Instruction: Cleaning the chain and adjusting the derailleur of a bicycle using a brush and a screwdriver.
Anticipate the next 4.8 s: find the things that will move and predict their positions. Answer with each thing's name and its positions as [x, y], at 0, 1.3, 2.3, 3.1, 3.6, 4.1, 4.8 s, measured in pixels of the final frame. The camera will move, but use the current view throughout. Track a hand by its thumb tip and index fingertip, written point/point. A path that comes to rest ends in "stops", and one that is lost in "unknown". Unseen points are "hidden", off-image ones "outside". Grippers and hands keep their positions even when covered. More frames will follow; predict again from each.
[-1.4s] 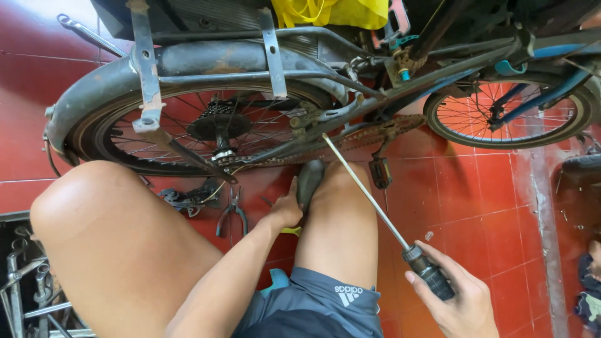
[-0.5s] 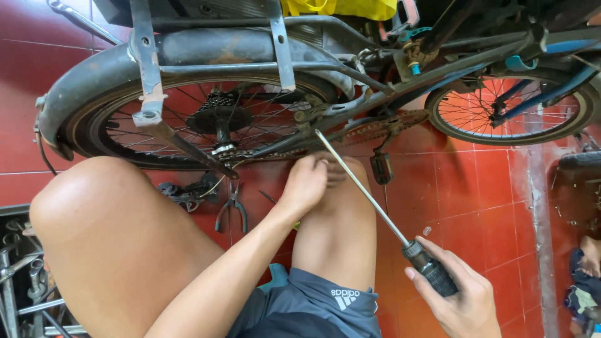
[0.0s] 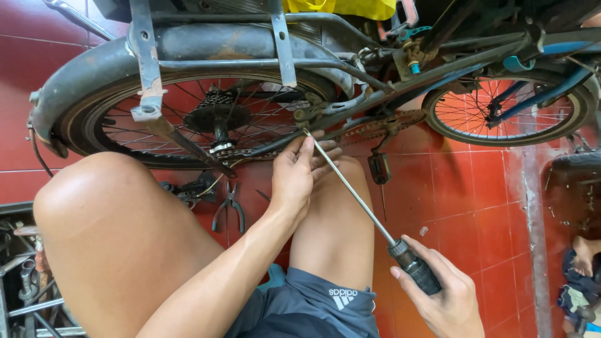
long screwdriver with black handle: [377, 223] [381, 235] [378, 231] [377, 234] [385, 231] [373, 227] [375, 228]
left hand: [308, 139]/[322, 138] [286, 123]/[290, 112] [289, 122]/[294, 110] [289, 123]/[293, 111] [290, 123]/[294, 112] [285, 124]/[289, 111] [289, 124]/[294, 105]
right hand: [395, 277]/[408, 241] [426, 286]/[405, 256] [422, 261]/[391, 270] [404, 307]/[410, 255] [434, 273]/[404, 254] [384, 296]/[423, 236] [401, 288]/[404, 247]

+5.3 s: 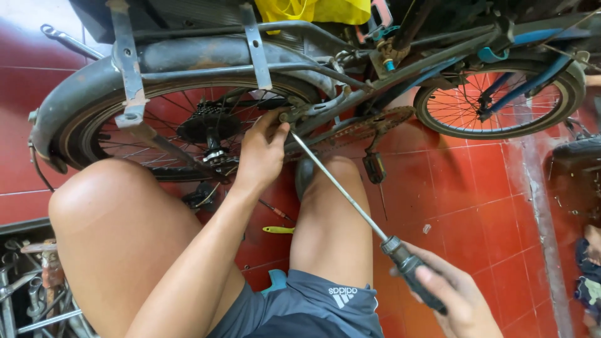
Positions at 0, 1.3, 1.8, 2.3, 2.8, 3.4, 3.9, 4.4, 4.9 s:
long screwdriver with black handle: [372, 224] [367, 224] [379, 228] [371, 221] [364, 219] [354, 213] [343, 213] [345, 208] [355, 216]
left hand: [284, 130]/[288, 111] [284, 133]/[286, 112] [286, 133]/[290, 113] [285, 134]/[285, 109] [275, 139]/[278, 110] [290, 128]/[294, 136] [291, 131]/[295, 131] [300, 128]/[305, 130] [293, 129]/[302, 128]
right hand: [422, 271]/[401, 249] [405, 276]/[388, 252] [428, 262]/[388, 249] [397, 279]/[401, 236] [385, 276]/[403, 225] [362, 275]/[358, 259] [352, 274]/[350, 257] [355, 273]/[357, 255] [376, 271]/[382, 248]

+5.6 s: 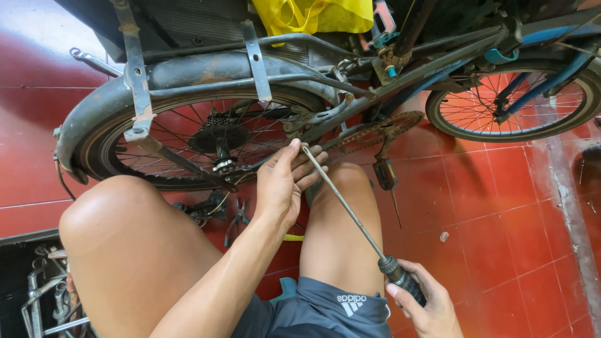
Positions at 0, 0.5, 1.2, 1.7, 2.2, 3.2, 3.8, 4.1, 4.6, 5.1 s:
long screwdriver with black handle: [365, 232] [371, 239] [364, 226] [369, 229] [381, 233] [385, 236] [384, 238] [373, 229] [384, 241] [368, 234]
left hand: [293, 143]/[304, 146] [305, 145]/[314, 145] [294, 150]/[300, 144] [294, 150]/[300, 145] [292, 148]/[299, 145] [276, 140]/[282, 127] [280, 140]/[285, 124] [278, 141]/[281, 123] [282, 142]/[286, 127] [280, 146]/[282, 124]
right hand: [392, 288]/[395, 265] [410, 286]/[389, 276] [389, 289]/[400, 258] [394, 291]/[408, 258] [411, 300]/[431, 269] [436, 270]/[404, 248] [424, 284]/[404, 260] [406, 275]/[397, 243] [437, 274]/[399, 258] [413, 294]/[388, 256]

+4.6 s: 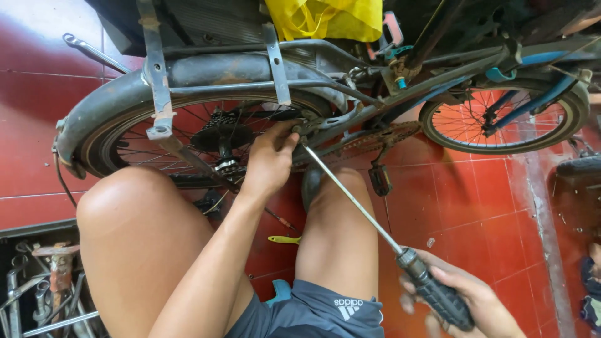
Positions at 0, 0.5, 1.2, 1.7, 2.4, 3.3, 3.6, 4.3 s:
long screwdriver with black handle: [388, 238] [375, 230] [385, 242] [380, 231] [346, 252] [349, 252] [354, 243] [369, 242]
left hand: [294, 139]/[299, 124] [293, 143]/[295, 121] [297, 145]/[299, 123] [292, 148]/[293, 125] [306, 161]/[314, 170] [320, 189]/[329, 183] [316, 165]/[323, 159] [341, 180]/[346, 169]
right hand: [438, 269]/[401, 255] [416, 288]/[395, 251] [440, 270]/[403, 267] [415, 286]/[408, 251] [370, 301]/[361, 283] [367, 300]/[356, 287] [362, 291]/[364, 273] [378, 289]/[388, 271]

